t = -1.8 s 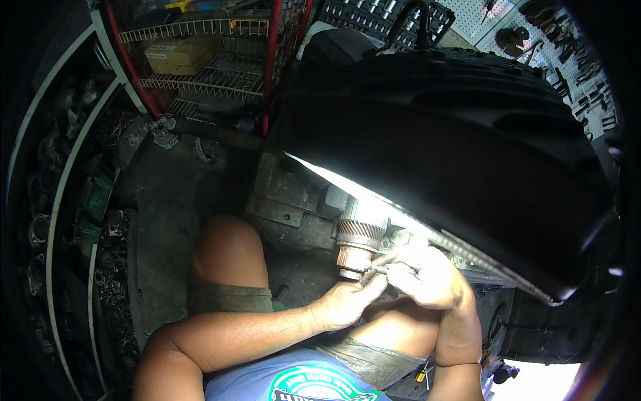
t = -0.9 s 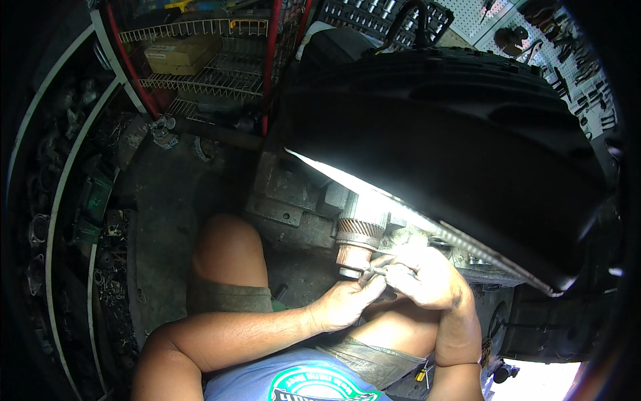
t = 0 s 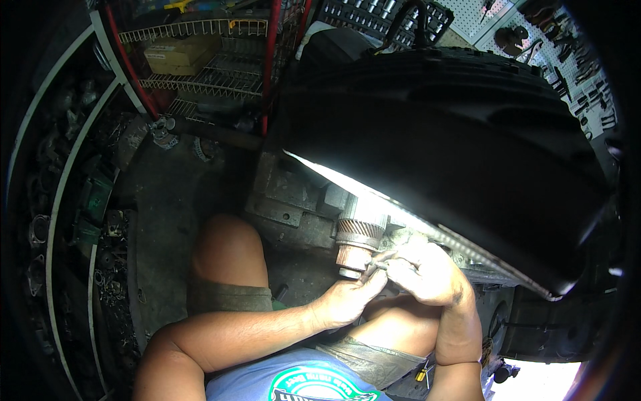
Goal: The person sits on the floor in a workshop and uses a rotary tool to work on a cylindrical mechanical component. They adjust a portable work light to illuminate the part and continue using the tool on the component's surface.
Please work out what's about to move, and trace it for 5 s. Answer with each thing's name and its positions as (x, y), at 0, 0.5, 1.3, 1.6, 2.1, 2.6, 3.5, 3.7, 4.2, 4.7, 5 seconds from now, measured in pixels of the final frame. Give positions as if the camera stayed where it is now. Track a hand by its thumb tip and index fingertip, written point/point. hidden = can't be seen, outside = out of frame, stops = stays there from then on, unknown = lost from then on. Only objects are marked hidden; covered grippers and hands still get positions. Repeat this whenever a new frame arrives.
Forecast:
gray rotary tool: (404, 268) (403, 265) (426, 260) (417, 262) (416, 267) (391, 271) (397, 268) stops
cylindrical motor armature with copper commutator: (361, 227) (361, 227) (361, 227) (365, 211) (362, 220) stops
left hand: (385, 276)/(393, 279) (385, 273)/(394, 288) (377, 326)/(390, 288) (337, 286)/(351, 254) (338, 306)/(332, 296) (366, 275)/(376, 262) (375, 278)/(381, 267) (377, 278)/(382, 273) (379, 277)/(388, 271) (379, 277)/(388, 277) (380, 277)/(390, 271)
right hand: (392, 271)/(377, 263) (392, 268)/(381, 259) (410, 266)/(409, 264) (408, 266)/(409, 264) (410, 271)/(411, 268) (388, 276)/(377, 268) stops

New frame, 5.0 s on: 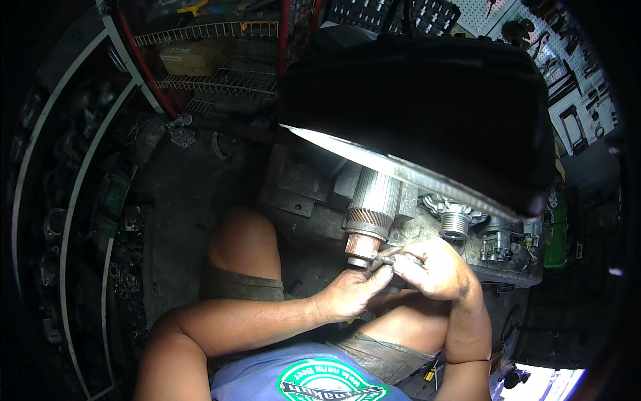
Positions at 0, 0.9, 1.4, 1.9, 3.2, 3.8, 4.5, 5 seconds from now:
left hand: (390, 269)/(401, 264) (390, 270)/(398, 271) (390, 270)/(397, 263) (389, 268)/(396, 263) (390, 258)/(407, 273) stops
right hand: (396, 267)/(386, 260) (396, 265)/(387, 258) (397, 264)/(386, 257) (398, 260)/(388, 257) (399, 255)/(403, 261) (399, 263)/(389, 257) (399, 264)/(388, 257) (400, 260)/(400, 260)

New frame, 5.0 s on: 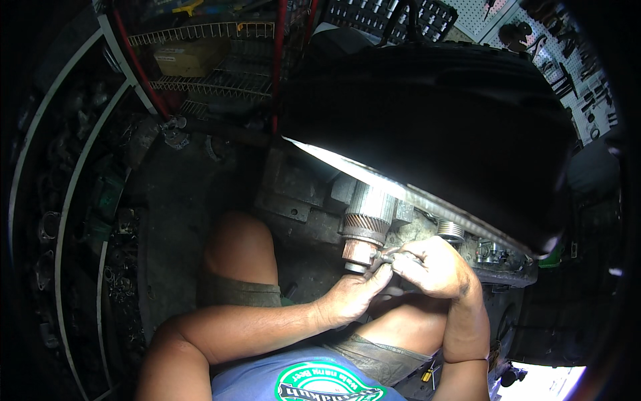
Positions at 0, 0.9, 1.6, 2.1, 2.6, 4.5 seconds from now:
gray rotary tool: (408, 261) (407, 265) (407, 267) (407, 261) (407, 268) (447, 357)
left hand: (392, 269)/(399, 278) (390, 272)/(400, 280) (388, 272)/(400, 281) (391, 268)/(402, 278) (388, 272)/(398, 269) (381, 379)/(408, 350)
right hand: (397, 264)/(396, 264) (396, 266)/(386, 259) (396, 269)/(384, 263) (397, 262)/(397, 264) (396, 269)/(385, 264) (442, 355)/(451, 353)

